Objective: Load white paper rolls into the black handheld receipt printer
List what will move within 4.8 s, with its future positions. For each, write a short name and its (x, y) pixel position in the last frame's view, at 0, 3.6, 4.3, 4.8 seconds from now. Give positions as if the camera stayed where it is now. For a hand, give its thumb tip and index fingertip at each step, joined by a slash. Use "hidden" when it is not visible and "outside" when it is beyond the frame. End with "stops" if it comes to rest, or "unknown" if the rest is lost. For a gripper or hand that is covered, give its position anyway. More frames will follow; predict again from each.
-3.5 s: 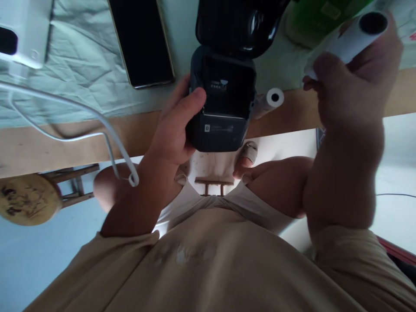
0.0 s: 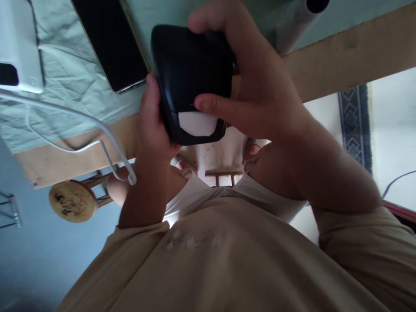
white paper roll with wide core: (300, 23) (207, 67) (195, 90) (202, 116)
white paper roll with narrow core: (198, 123) hidden (235, 70) (235, 70)
left hand: (141, 74)/(173, 68) (165, 78)/(182, 72) (201, 122)/(171, 54) (201, 118)/(168, 54)
right hand: (199, 103)/(192, 24) (214, 82)/(203, 54) (244, 63)/outside (264, 11)/outside

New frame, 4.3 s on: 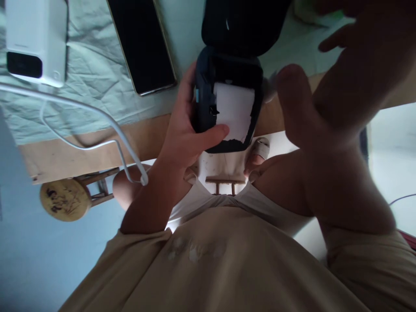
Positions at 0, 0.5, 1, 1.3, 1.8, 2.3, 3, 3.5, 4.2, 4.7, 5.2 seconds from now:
black handheld receipt printer: (228, 100) (230, 97) (230, 99) (228, 96) (230, 96) (232, 101) (230, 103) (225, 93) (223, 93) (224, 96) (225, 99)
white paper roll with wide core: (234, 102) (233, 127) (231, 137) (231, 133) (228, 132) (238, 105) (314, 62) (366, 32) (330, 60) stops
white paper roll with narrow core: (270, 87) (270, 87) (270, 87) (270, 87) (270, 87) (270, 87) (270, 87) (270, 87) (280, 66) (268, 71) (247, 80)
left hand: (229, 132)/(213, 66) (227, 128)/(208, 66) (217, 114)/(218, 84) (212, 100)/(218, 80) unknown
right hand: (282, 82)/outside (326, 42)/(300, 13) (237, 117)/(246, 65) (238, 113)/(249, 52) (251, 125)/(254, 57) (255, 91)/(250, 72) unknown

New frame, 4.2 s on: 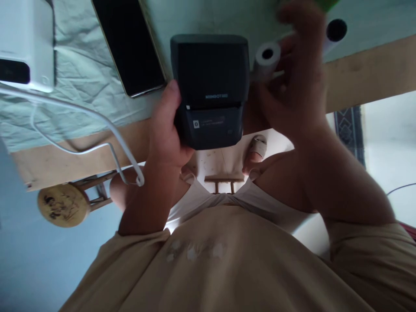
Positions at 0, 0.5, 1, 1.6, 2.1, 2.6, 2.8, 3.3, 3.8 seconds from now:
black handheld receipt printer: (211, 91) (212, 94) (214, 97) (213, 97) (216, 98) (217, 97) (216, 98) (220, 96) (219, 103)
white paper roll with narrow core: (265, 62) (252, 66) hidden hidden (213, 104) (213, 134) (210, 141) (227, 144) (229, 141)

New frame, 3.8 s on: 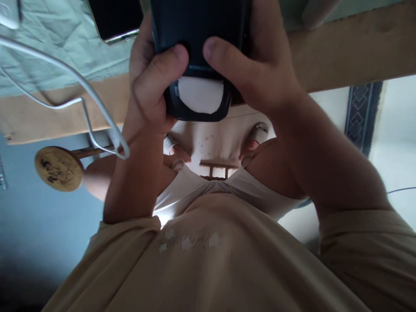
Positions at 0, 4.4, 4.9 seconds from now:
black handheld receipt printer: (200, 52) (192, 41) (190, 33)
white paper roll with wide core: (318, 12) hidden (201, 39)
left hand: (172, 50)/(190, 16) (166, 20)/(179, 8) (187, 60)/(174, 11)

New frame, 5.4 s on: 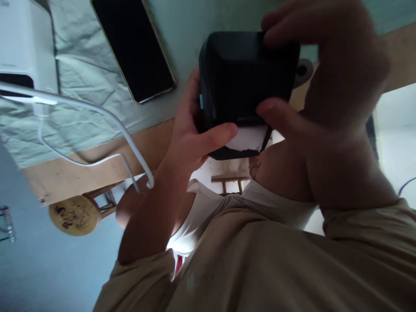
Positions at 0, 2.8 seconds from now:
black handheld receipt printer: (246, 94) (233, 93)
white paper roll with wide core: (247, 137) (339, 31)
left hand: (238, 118)/(227, 76) (204, 88)/(216, 79)
right hand: (273, 99)/(265, 41) (305, 61)/(322, 23)

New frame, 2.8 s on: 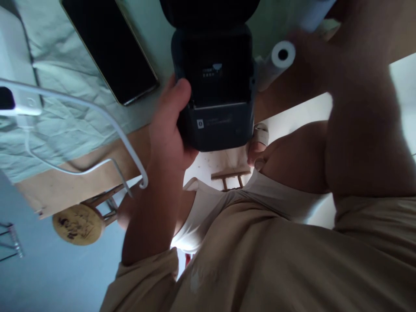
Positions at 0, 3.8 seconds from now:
white paper roll with wide core: (315, 14) (323, 30)
white paper roll with narrow core: (275, 64) (229, 128)
left hand: (183, 86)/(195, 76) (218, 97)/(205, 78)
right hand: (286, 48)/(299, 8) (236, 110)/(230, 31)

